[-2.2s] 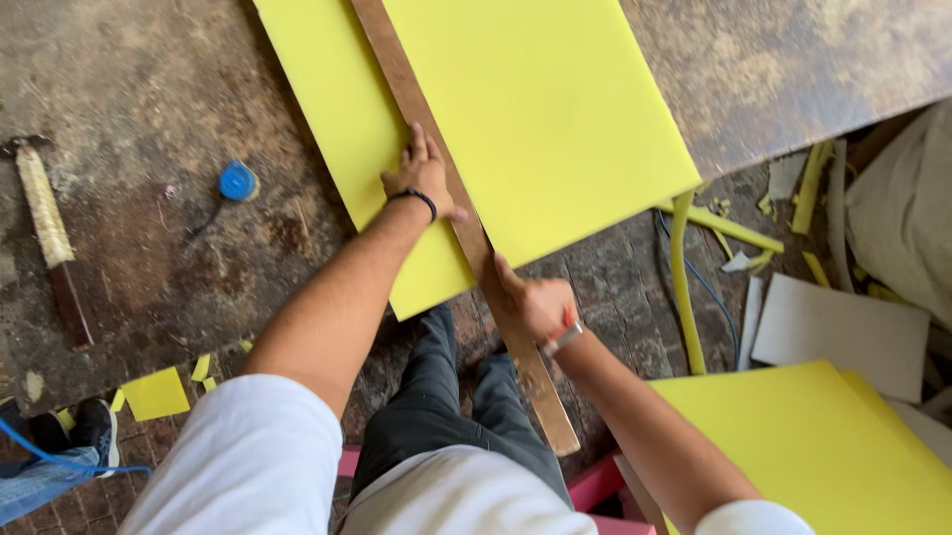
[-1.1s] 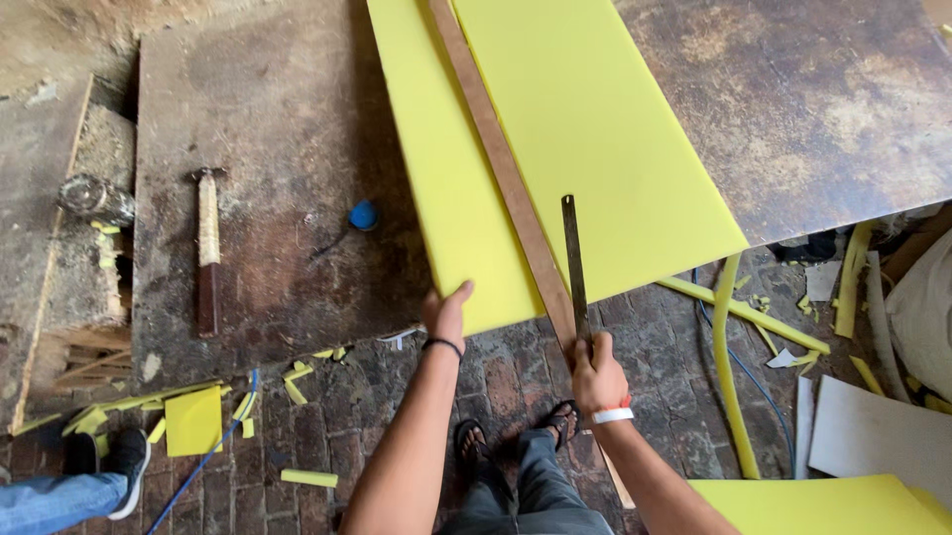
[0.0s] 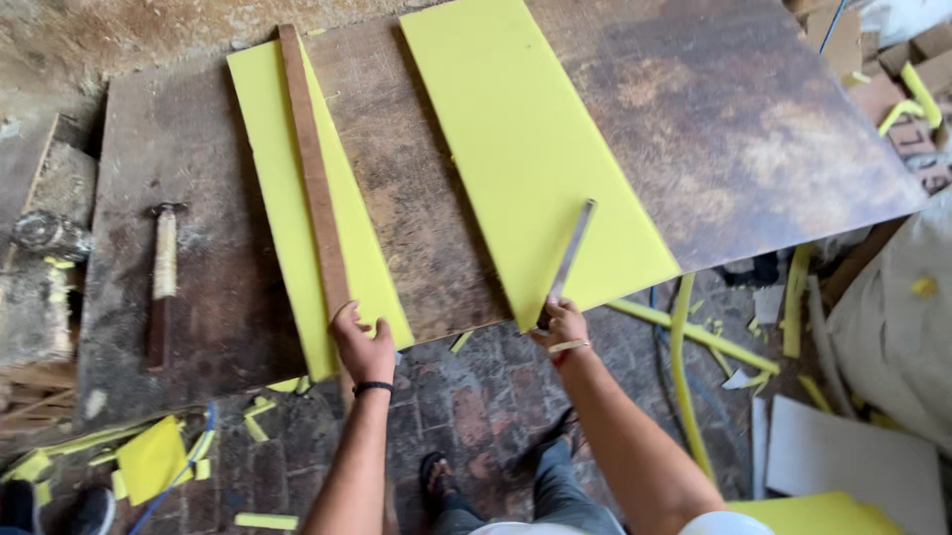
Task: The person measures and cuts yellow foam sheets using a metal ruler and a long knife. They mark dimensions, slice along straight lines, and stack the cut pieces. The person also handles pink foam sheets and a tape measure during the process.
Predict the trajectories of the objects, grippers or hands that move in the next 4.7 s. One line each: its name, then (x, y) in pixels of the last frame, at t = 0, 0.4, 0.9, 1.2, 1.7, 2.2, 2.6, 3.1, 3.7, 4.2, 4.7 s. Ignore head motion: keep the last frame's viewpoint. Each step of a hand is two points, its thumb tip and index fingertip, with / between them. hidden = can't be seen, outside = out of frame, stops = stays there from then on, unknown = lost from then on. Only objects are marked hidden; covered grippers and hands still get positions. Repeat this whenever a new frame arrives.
wide yellow foam panel: (535, 156) (641, 171) (646, 200) (622, 203) (614, 214) (622, 195) (618, 188) stops
long wooden straightedge: (326, 238) (348, 205) stops
long metal cutting blade: (571, 253) (883, 205) (743, 231) (766, 198) (816, 231) (869, 265) (876, 225) (887, 200) (799, 235) (780, 243) (780, 229)
left hand: (381, 318)/(354, 302) (518, 278)/(510, 259) (584, 257)/(605, 202) (579, 246)/(608, 216) (610, 299)/(622, 263) (776, 237)/(787, 207) (840, 212)/(856, 182) (827, 212)/(844, 182) (842, 210)/(859, 179) (847, 202)/(862, 172) (753, 232)/(771, 205)
right hand: (545, 293)/(544, 293) (876, 245)/(885, 246) (727, 277)/(727, 279) (737, 243)/(736, 246) (773, 276)/(768, 276) (811, 300)/(801, 291) (836, 256)/(825, 250) (831, 240)/(818, 238) (766, 267)/(754, 268) (745, 279)/(733, 277) (726, 276)/(713, 277)

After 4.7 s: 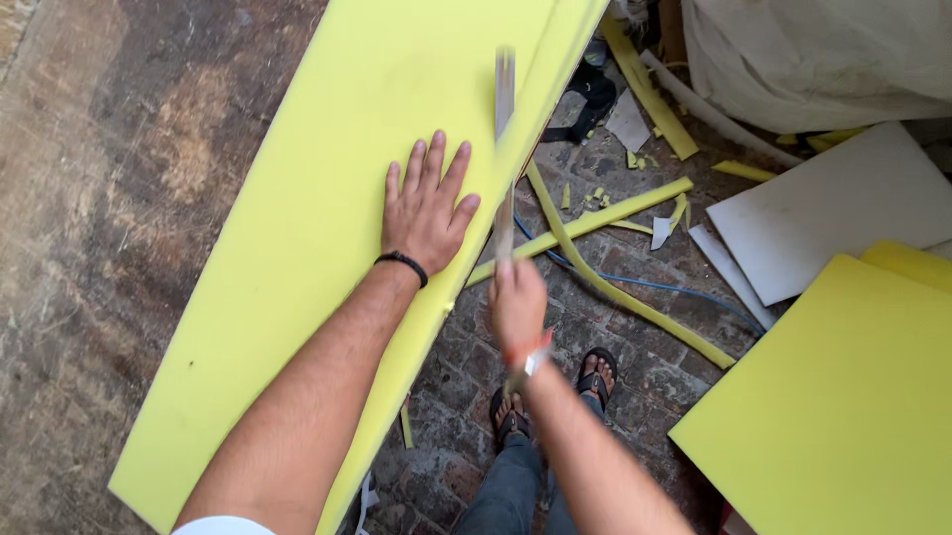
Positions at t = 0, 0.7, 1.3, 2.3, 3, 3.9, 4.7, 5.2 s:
wide yellow foam panel: (339, 215) (339, 215) (339, 215) (339, 215) (339, 215) (339, 215) (339, 215) (365, 217)
long metal cutting blade: (504, 156) (459, 313) (438, 260) (377, 414) (348, 402) (319, 516) outside outside
thin yellow foam strip: hidden hidden hidden hidden hidden hidden outside (498, 517)
left hand: (475, 197)/(463, 143) (461, 171)/(428, 112) (406, 323)/(396, 269) (339, 443)/(324, 392) (301, 499)/(286, 447) (278, 514)/(262, 428) outside outside/(248, 525)
right hand: (502, 267)/(489, 282) (456, 398)/(444, 408) (434, 387)/(424, 400) (370, 525)/(366, 533) (352, 529)/outside outside outside outside

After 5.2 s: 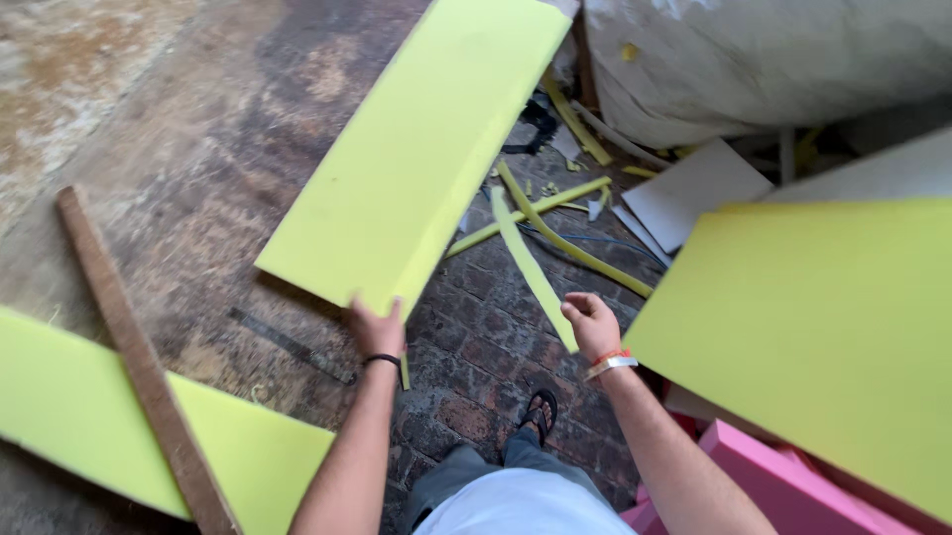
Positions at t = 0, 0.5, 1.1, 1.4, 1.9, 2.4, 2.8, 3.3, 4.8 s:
wide yellow foam panel: (424, 141) (443, 151) (761, 320) outside outside hidden outside hidden hidden
thin yellow foam strip: (531, 267) (496, 254) stops
left hand: (397, 299)/(363, 294) (438, 266)/(443, 266) (531, 400)/(542, 393) (587, 530)/(594, 506) outside outside outside (599, 416)/(599, 424) (454, 278)/(441, 252)
right hand: (560, 302)/(563, 293) (546, 279)/(543, 280) (684, 427)/(711, 414) outside outside outside outside (723, 493)/(741, 482) (421, 249)/(423, 276)

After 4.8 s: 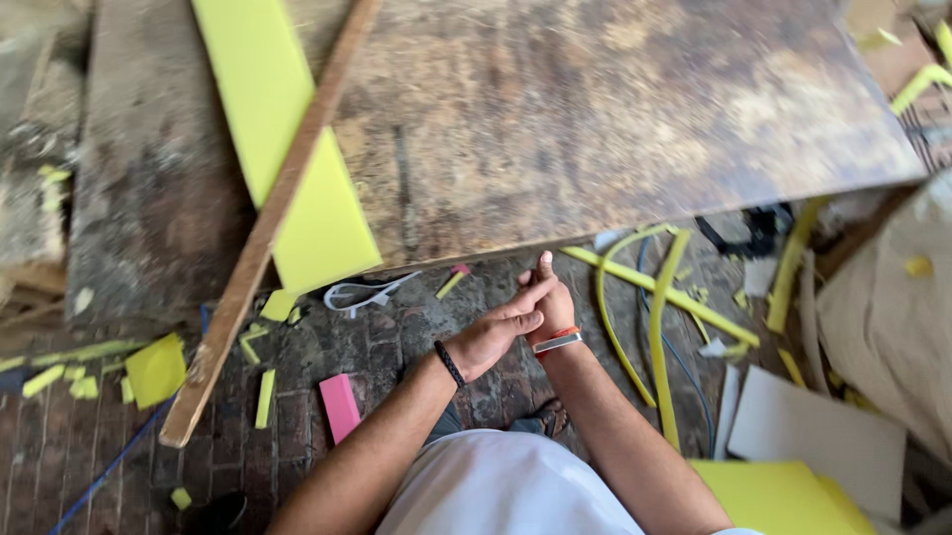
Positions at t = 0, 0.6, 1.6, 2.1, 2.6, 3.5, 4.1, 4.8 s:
narrow yellow foam panel: (280, 119) (280, 119) (286, 125) (302, 127) (438, 151) (498, 121) (496, 132) (496, 132)
long wooden straightedge: (278, 201) (242, 204) (120, 189) (123, 190) (126, 222) stops
long metal cutting blade: (403, 186) (403, 186) (403, 186) (403, 186) (403, 184) (404, 181) (445, 143) (492, 165)
left hand: (540, 313)/(557, 280) (275, 307)/(225, 285) (190, 362)/(169, 373) (189, 297)/(165, 285) (274, 266)/(269, 249) (414, 235)/(401, 227) (439, 225)/(436, 217) (318, 189)/(291, 168)
right hand: (549, 255)/(527, 276) (397, 264)/(388, 271) (313, 181)/(324, 170) (328, 178)/(340, 178) (428, 192)/(444, 178) (516, 198)/(521, 189) (439, 187)/(433, 193) (476, 212)/(475, 212)

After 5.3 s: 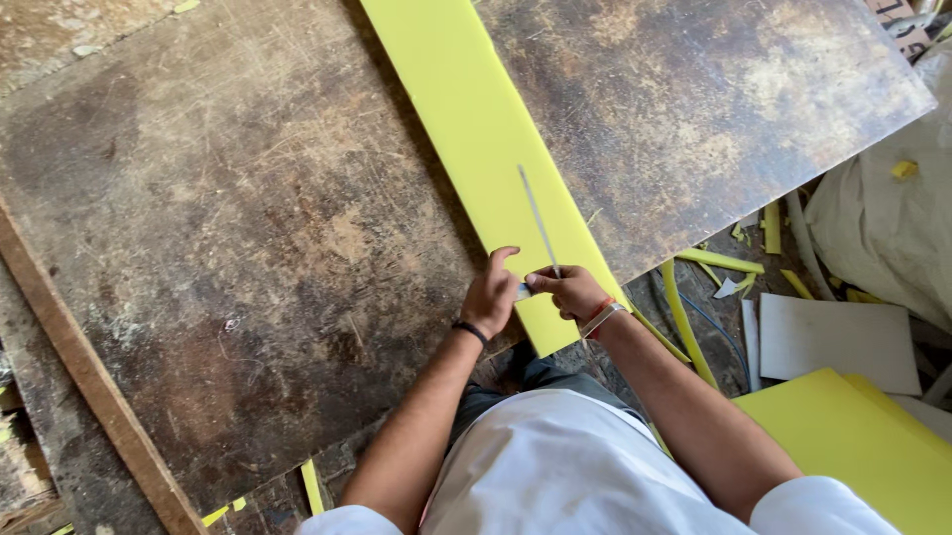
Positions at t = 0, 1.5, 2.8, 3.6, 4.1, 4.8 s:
long metal cutting blade: (538, 223) (538, 171) outside outside outside outside
blue tape measure: (513, 291) (456, 304) outside outside outside outside
left hand: (518, 273)/(510, 249) (461, 297)/(461, 295) outside outside outside outside
right hand: (530, 280)/(530, 284) (554, 225)/(566, 220) outside outside outside outside

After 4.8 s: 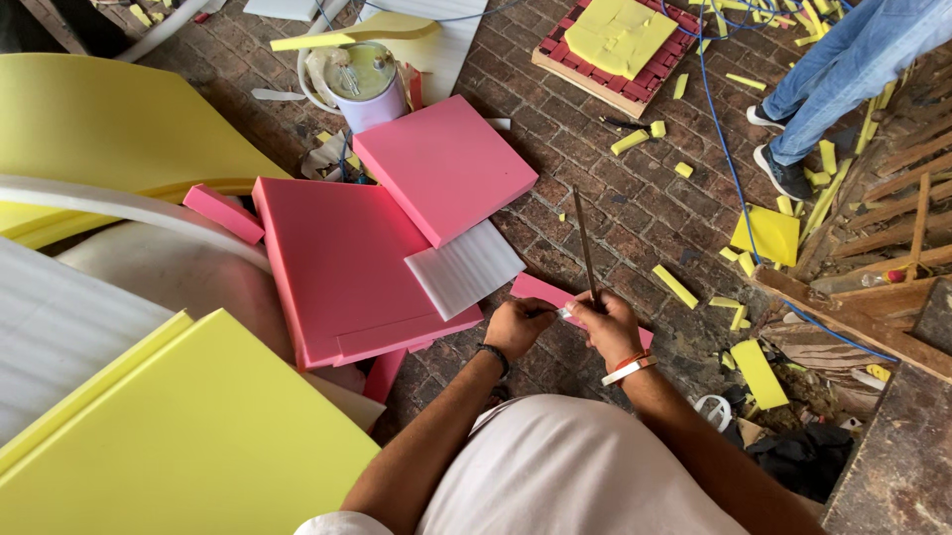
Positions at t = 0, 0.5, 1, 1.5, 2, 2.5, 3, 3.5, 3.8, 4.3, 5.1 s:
long metal cutting blade: (585, 247) (519, 243) (536, 263) (533, 248) (529, 235) (518, 239) (525, 241) (519, 250) (516, 249) (532, 238) (519, 265)
blue tape measure: (534, 312) (480, 317) (496, 323) (493, 311) (486, 310) (478, 318) (482, 320) (478, 327) (473, 327) stops
left hand: (551, 316)/(550, 310) (499, 318)/(499, 312) (515, 325)/(515, 320) (512, 313)/(513, 309) (505, 310)/(504, 310) (498, 317)/(498, 313) (501, 319)/(500, 314) (498, 324)/(497, 319) (493, 325)/(494, 320) (490, 322)/(490, 319) (469, 303)/(487, 306)
right hand: (573, 303)/(577, 305) (511, 303)/(516, 303) (529, 320)/(533, 322) (528, 306)/(530, 308) (525, 296)/(528, 299) (517, 299)/(519, 301) (521, 302)/(524, 303) (519, 308)/(522, 310) (515, 308)/(518, 312) (523, 296)/(525, 300) (517, 319)/(516, 315)

